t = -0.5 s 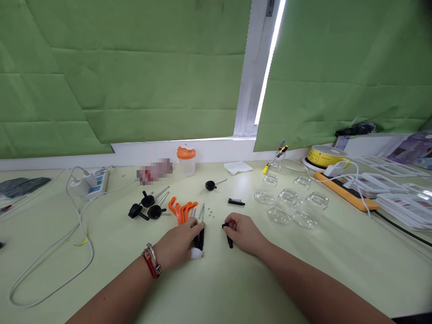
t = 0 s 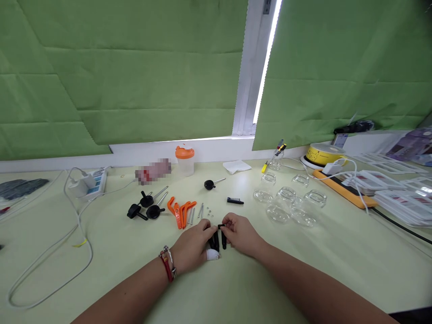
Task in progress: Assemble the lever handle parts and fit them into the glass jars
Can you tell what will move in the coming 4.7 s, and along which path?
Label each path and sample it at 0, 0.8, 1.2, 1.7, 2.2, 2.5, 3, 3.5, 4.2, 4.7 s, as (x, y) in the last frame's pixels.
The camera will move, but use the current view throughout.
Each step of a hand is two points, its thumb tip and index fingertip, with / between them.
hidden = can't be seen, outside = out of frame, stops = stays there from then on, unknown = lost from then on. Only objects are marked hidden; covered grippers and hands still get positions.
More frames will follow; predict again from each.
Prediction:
black L-shaped lever piece: (235, 202) (235, 202) (235, 201) (226, 211) (219, 230) stops
bunch of black lever pieces: (214, 240) (213, 235) (212, 231) (212, 233) (211, 233) (207, 236) stops
small metal spring: (235, 199) (235, 199) (235, 199) (235, 199) (235, 199) (236, 208) (228, 216) (230, 216) (239, 217) (238, 218)
left hand: (220, 257)/(221, 231) (217, 246)/(218, 224) (211, 237)/(215, 220) (208, 232)/(212, 215) (213, 234)/(217, 235) (212, 244)/(213, 247) (210, 249)/(212, 251) (211, 249)/(213, 250) (213, 248)/(213, 250) (214, 250)/(217, 247)
right hand: (223, 228)/(223, 227) (233, 215)/(229, 213) (238, 204)/(234, 201) (233, 214)/(229, 208) (223, 228)/(219, 224) (239, 210)/(231, 207) (230, 217)/(222, 216) (233, 217)/(224, 217) (239, 219)/(233, 218) (238, 218)/(233, 217)

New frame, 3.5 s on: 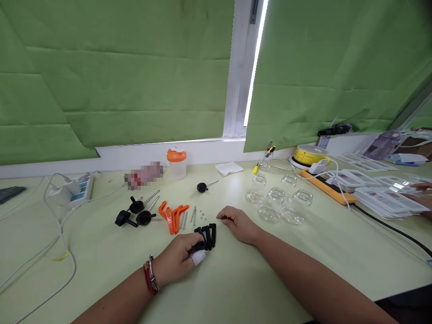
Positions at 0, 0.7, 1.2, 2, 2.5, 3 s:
small metal spring: (222, 219) (231, 219) (230, 220) (226, 224) (224, 225) hidden
right hand: (226, 220)/(217, 219) (232, 220)/(226, 221) (231, 220)/(226, 219) (228, 228)/(223, 229) stops

